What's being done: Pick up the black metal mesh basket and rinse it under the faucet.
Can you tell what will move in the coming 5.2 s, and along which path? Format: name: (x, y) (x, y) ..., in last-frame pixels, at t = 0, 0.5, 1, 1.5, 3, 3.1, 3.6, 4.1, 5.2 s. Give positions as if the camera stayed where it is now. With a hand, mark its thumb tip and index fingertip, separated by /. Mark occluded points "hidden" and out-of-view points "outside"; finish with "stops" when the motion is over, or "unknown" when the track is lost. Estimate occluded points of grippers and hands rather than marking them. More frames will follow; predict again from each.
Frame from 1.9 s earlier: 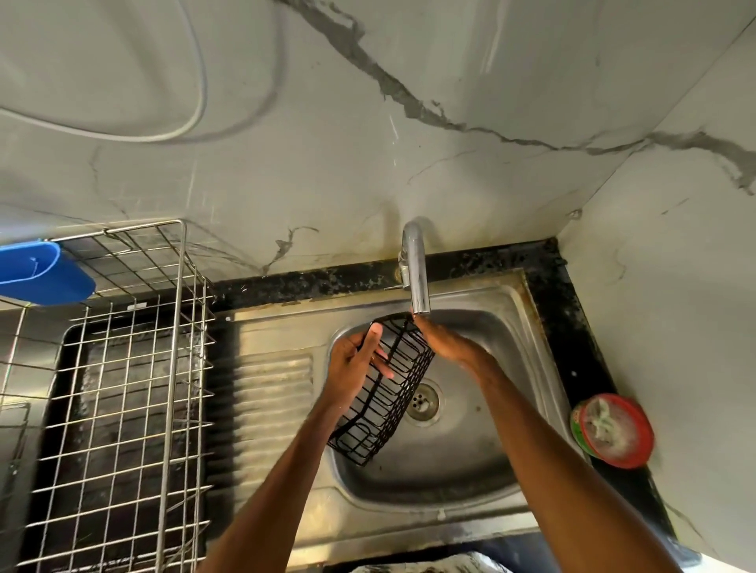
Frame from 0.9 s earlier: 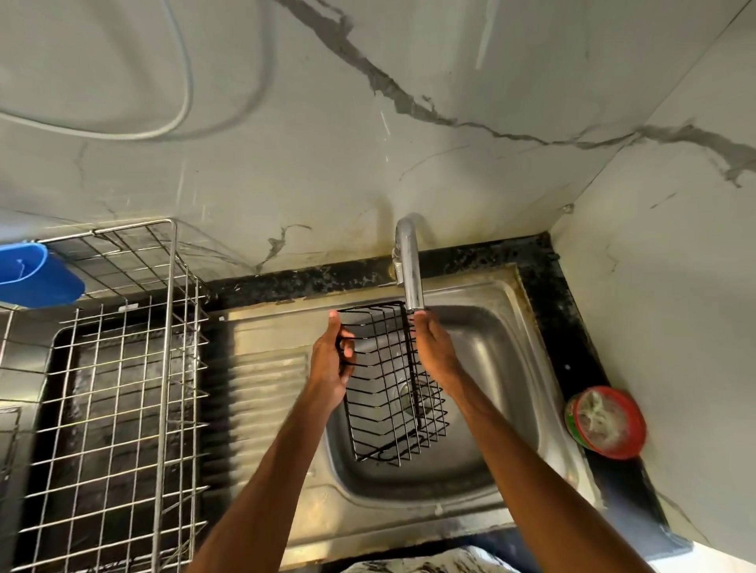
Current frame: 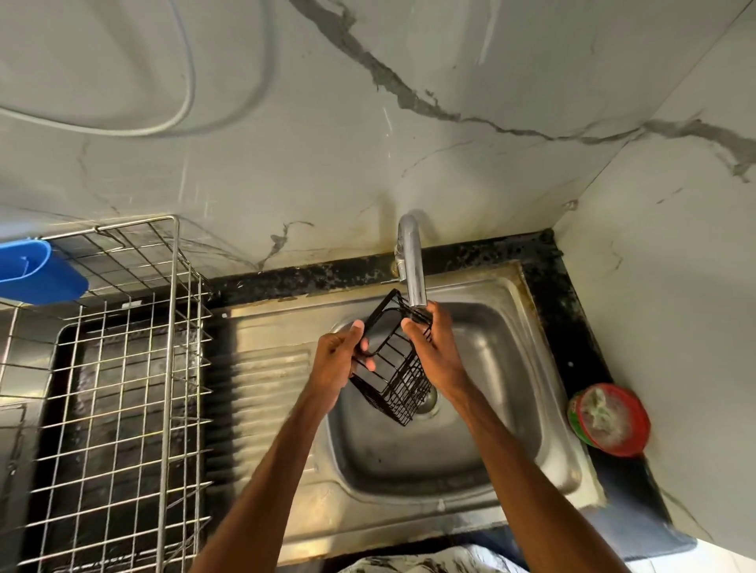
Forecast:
black wire mesh basket: (395, 360) (401, 361) (420, 380) (439, 364) (453, 357) (454, 360) (453, 384) (441, 372) (415, 357)
left hand: (358, 322)/(371, 350) (399, 329)/(397, 360) (428, 381)/(425, 398) (406, 352)/(405, 361) (390, 336)/(392, 349) (395, 335)/(397, 348) (403, 335)/(397, 342) (397, 326)/(392, 329) (365, 322)/(365, 330)
right hand: (404, 323)/(414, 309) (432, 327)/(432, 340) (467, 376)/(459, 375) (481, 381)/(485, 342) (486, 315)/(481, 319) (444, 313)/(436, 315) (406, 328)/(402, 334) (399, 321)/(396, 325) (423, 344)/(419, 348)

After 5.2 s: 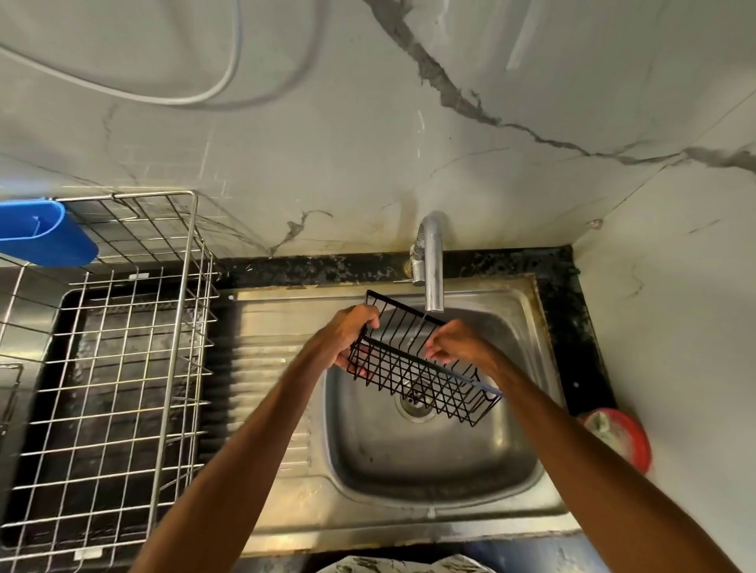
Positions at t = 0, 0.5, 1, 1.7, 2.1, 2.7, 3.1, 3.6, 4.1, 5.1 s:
black wire mesh basket: (422, 362) (422, 362) (414, 352) (401, 361) (408, 369) (414, 399) (413, 379) (407, 376) (387, 370) (383, 372)
left hand: (375, 320)/(375, 328) (372, 322)/(370, 330) (370, 324)/(365, 326) (344, 332)/(326, 345) (390, 335)/(380, 353) (394, 360)/(395, 359) (389, 351)/(401, 342) (386, 343)/(389, 335) (372, 334)/(372, 335) (367, 338)/(372, 344)
right hand: (429, 348)/(424, 352) (429, 340)/(425, 345) (433, 336)/(428, 342) (458, 332)/(450, 331) (455, 322)/(449, 320) (413, 339)/(407, 343) (424, 321)/(421, 325) (415, 330)/(412, 338) (421, 344)/(401, 316) (418, 357)/(405, 331)

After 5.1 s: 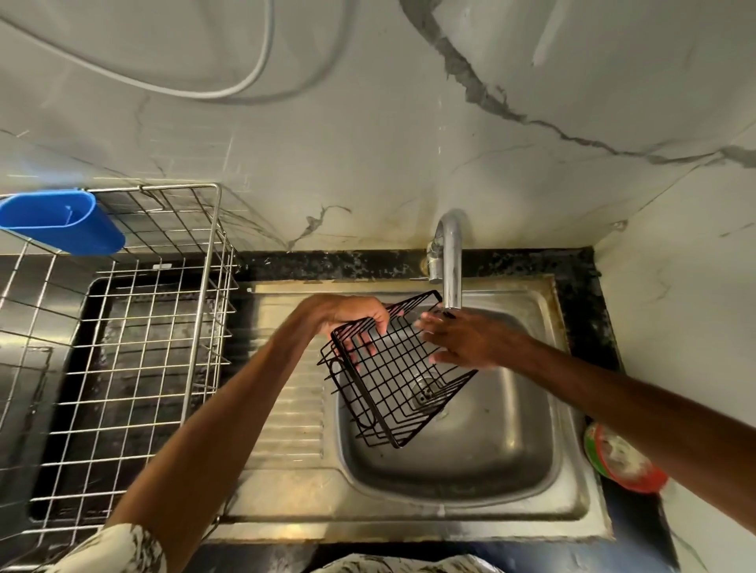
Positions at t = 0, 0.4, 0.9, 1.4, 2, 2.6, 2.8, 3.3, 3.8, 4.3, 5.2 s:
black wire mesh basket: (397, 369) (409, 367) (440, 381) (438, 389) (416, 364) (406, 344) (410, 347) (414, 340) (444, 354) (440, 369) (444, 333)
left hand: (383, 334)/(387, 340) (394, 342)/(390, 315) (412, 360)/(379, 339) (408, 337)/(388, 349) (417, 318)/(365, 312) (406, 312)/(353, 300) (414, 313)/(357, 296) (405, 315)/(359, 299) (394, 313)/(393, 318) (396, 314)/(400, 318) (400, 272)/(411, 269)
right hand: (433, 354)/(420, 329) (450, 333)/(446, 323) (456, 344)/(449, 326) (440, 332)/(443, 328) (440, 378)/(428, 340) (450, 394)/(435, 360) (453, 331)/(418, 302) (440, 389)/(436, 372) (433, 359)/(431, 323) (417, 371)/(426, 333) (427, 363)/(435, 328)

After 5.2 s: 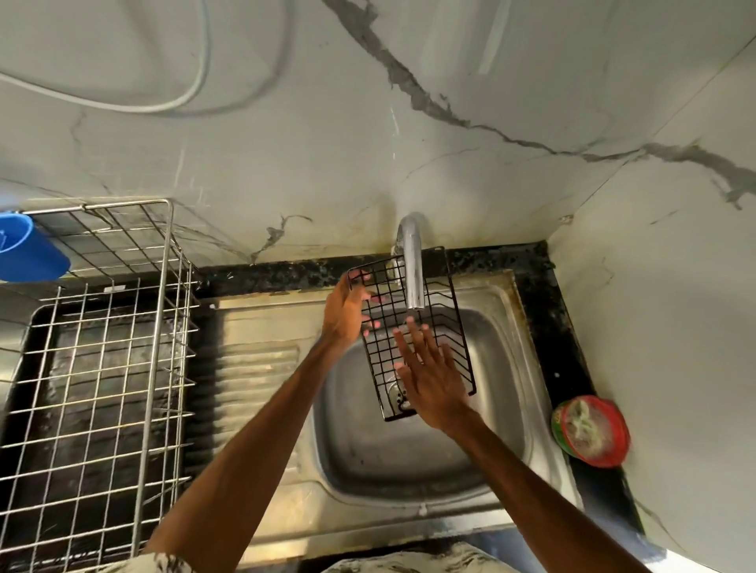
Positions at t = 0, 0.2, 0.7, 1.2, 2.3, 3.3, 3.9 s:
black wire mesh basket: (412, 333) (410, 329) (409, 345) (407, 345) (402, 353) (378, 373) (393, 375)
left hand: (365, 277)/(375, 273) (365, 280)/(369, 271) (367, 295)/(368, 281) (369, 294)/(366, 277) (359, 294)/(358, 293) (331, 324)/(316, 327) (339, 326)/(343, 331)
right hand: (398, 365)/(403, 329) (395, 368)/(406, 332) (411, 307)/(391, 320) (389, 338)/(383, 347) (417, 350)/(413, 342) (406, 280)/(399, 282) (401, 277)/(393, 277)

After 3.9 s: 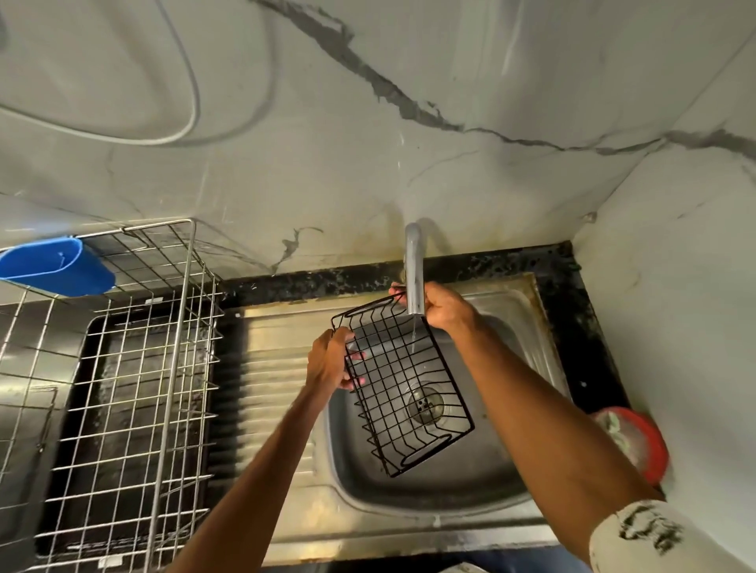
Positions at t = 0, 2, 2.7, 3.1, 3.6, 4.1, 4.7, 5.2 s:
black wire mesh basket: (403, 382) (454, 476) (447, 467) (431, 498) (468, 491) (506, 504) (512, 483) (481, 473)
left hand: (348, 333)/(353, 337) (437, 433)/(372, 376) (432, 448)/(388, 386) (397, 474)/(367, 406) (360, 429)/(344, 407) (433, 476)/(437, 372) (465, 481)/(459, 408) (444, 409)/(433, 446)
right hand: (411, 284)/(404, 284) (530, 484)/(466, 454) (493, 433)/(468, 456) (483, 443)/(458, 449) (509, 445)/(494, 456) (566, 417)/(552, 423) (542, 387)/(528, 397) (515, 391)/(494, 378)

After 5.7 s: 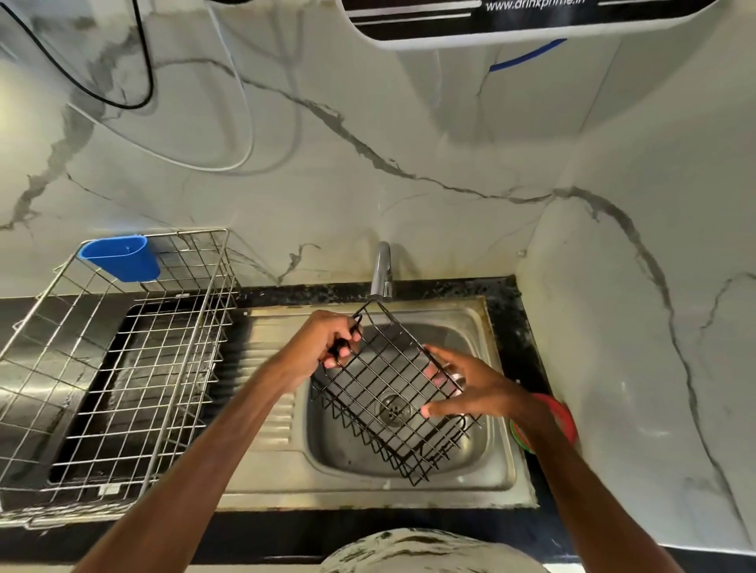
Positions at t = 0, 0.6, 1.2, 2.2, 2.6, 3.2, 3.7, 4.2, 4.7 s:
black wire mesh basket: (397, 392) (389, 399) (398, 388) (394, 386) (424, 378) (425, 379) (427, 385) (428, 389) (422, 392)
left hand: (352, 336)/(357, 342) (353, 353)/(346, 344) (328, 343)/(349, 357) (322, 315)/(327, 345) (352, 307)/(359, 337) (354, 306)/(360, 338) (360, 312)/(361, 343) (359, 316)/(361, 346) (354, 321)/(357, 350)
right hand: (424, 417)/(422, 349) (419, 420)/(418, 352) (421, 414)/(428, 360) (462, 370)/(465, 353) (523, 420)/(533, 418) (518, 427)/(535, 421) (521, 426)/(531, 419) (537, 416)/(545, 415) (538, 422)/(545, 412)

